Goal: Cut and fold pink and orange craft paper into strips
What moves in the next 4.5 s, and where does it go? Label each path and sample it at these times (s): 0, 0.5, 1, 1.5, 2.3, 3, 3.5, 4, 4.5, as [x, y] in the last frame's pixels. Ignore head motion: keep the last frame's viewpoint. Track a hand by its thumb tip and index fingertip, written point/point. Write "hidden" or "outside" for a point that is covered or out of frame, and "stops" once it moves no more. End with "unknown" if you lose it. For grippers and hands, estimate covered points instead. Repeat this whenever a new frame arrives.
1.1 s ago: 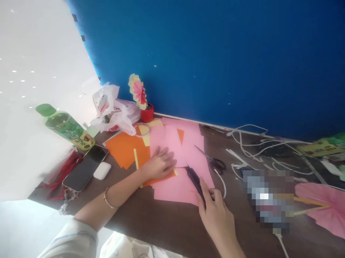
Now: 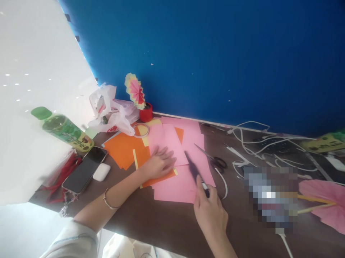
black and yellow utility knife: [196, 173] [201, 173] [212, 190] [197, 176] [191, 170] [202, 163] [208, 182] [199, 179] [199, 183]
folded pink paper: [167, 145] [166, 146] [166, 145] [167, 146] [167, 146] [167, 147] [166, 147] [169, 152] [174, 158]
left hand: [172, 166]/[177, 161] [178, 166]/[172, 168] [170, 154]/[172, 160] [172, 158]/[175, 152] [167, 160]/[173, 152] [178, 168]/[175, 154] [169, 153]/[170, 162] [171, 153]/[172, 144] [175, 156]/[176, 146]
right hand: [204, 194]/[202, 175] [206, 192]/[205, 175] [221, 205]/[216, 189] [199, 184]/[195, 172] [195, 181]/[189, 167] [204, 181]/[207, 166] [216, 195]/[211, 180] [205, 186]/[198, 173] [199, 183]/[198, 170]

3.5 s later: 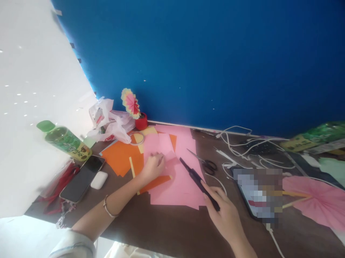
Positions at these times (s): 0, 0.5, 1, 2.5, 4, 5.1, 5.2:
black and yellow utility knife: [199, 183] [192, 181] [193, 185] [190, 175] [189, 170] stops
folded pink paper: [160, 152] [163, 157] [168, 163] stops
left hand: [163, 158]/[164, 166] [165, 158]/[166, 150] [168, 161]/[169, 152] [167, 161]/[169, 152] [166, 161]/[168, 152] [171, 152]/[168, 142] [175, 154]/[169, 142]
right hand: [207, 194]/[202, 181] [197, 187]/[190, 176] [192, 185]/[191, 173] [191, 182]/[189, 172] [193, 183]/[189, 167] [195, 180]/[188, 164] [194, 180]/[188, 165]

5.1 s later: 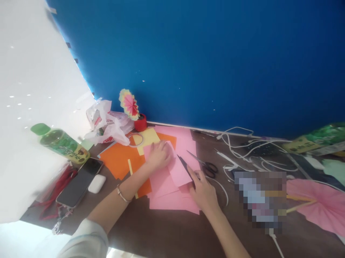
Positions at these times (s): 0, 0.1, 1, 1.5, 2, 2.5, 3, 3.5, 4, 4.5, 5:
black and yellow utility knife: [188, 171] [188, 171] [185, 166] [183, 160] [199, 148] [217, 166] [219, 152] [215, 145] [215, 149] stops
folded pink paper: [167, 166] [167, 167] [166, 166] [166, 167] [167, 169] [166, 169] [165, 164] [164, 161] [161, 154] [155, 147] [156, 149]
pink paper piece: hidden hidden hidden hidden hidden hidden hidden hidden hidden [193, 162] [188, 170]
left hand: [170, 155]/[167, 144] [174, 156]/[168, 144] [175, 159]/[168, 144] [175, 159]/[167, 143] [175, 157]/[168, 143] [158, 147]/[163, 143] [174, 175]/[163, 158] [165, 172]/[161, 160] [158, 163]/[155, 151] [161, 159]/[159, 146] [155, 155]/[152, 159]
right hand: [194, 183]/[188, 167] [194, 183]/[188, 167] [193, 175]/[188, 165] [188, 168]/[186, 159] [195, 153]/[200, 149] [217, 164]/[209, 168] [216, 163]/[222, 150] [204, 152]/[205, 145] [186, 166]/[182, 160] [199, 167]/[201, 164] [199, 166]/[196, 166]

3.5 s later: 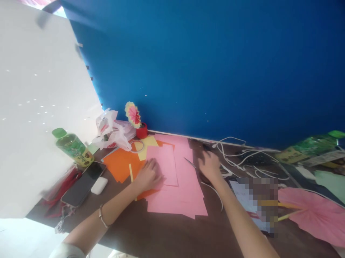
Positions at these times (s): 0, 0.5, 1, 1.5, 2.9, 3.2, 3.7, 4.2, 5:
folded pink paper: [162, 166] [160, 159] [155, 152] [155, 154] [149, 152] [159, 160] [167, 173] stops
pink paper piece: hidden hidden [189, 167] [185, 175] [188, 142] [183, 150] stops
left hand: [163, 176]/[159, 165] [157, 168]/[155, 156] [160, 163]/[158, 152] [154, 160]/[152, 163] [152, 159]/[152, 164] [161, 166]/[156, 175] [148, 163]/[149, 163] [145, 162]/[149, 157] [146, 162]/[151, 157]
right hand: [200, 159]/[201, 152] [183, 171]/[179, 165] [194, 172]/[197, 169] [194, 171]/[192, 171] [202, 153]/[199, 153] [176, 161]/[175, 157] [170, 174]/[169, 167] [169, 174]/[167, 167] [171, 173]/[170, 168]

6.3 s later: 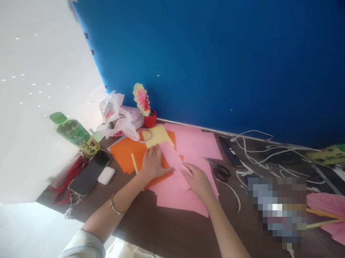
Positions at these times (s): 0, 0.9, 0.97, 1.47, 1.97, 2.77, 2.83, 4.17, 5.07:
black-handled scissors: [217, 169] [217, 169] [216, 167] [231, 169] [214, 184] [169, 194] [169, 194] [159, 185] [158, 186]
right hand: [183, 169]/[182, 163] [199, 169]/[192, 163] [212, 169]/[206, 163] [235, 175]/[235, 177] [209, 191]/[206, 197] [170, 194]/[161, 202] [170, 194]/[161, 202] [156, 184]/[153, 185] [154, 183]/[153, 181]

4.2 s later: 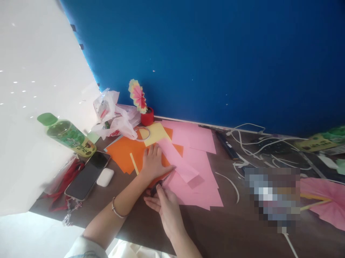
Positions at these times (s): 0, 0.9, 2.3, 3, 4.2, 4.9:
black-handled scissors: [161, 183] [159, 184] [162, 184] [201, 194] [192, 182] [185, 172]
right hand: [157, 182]/[154, 184] [156, 182]/[154, 179] [160, 181]/[156, 186] [197, 192]/[207, 208] [198, 186]/[208, 195] [191, 173]/[199, 173]

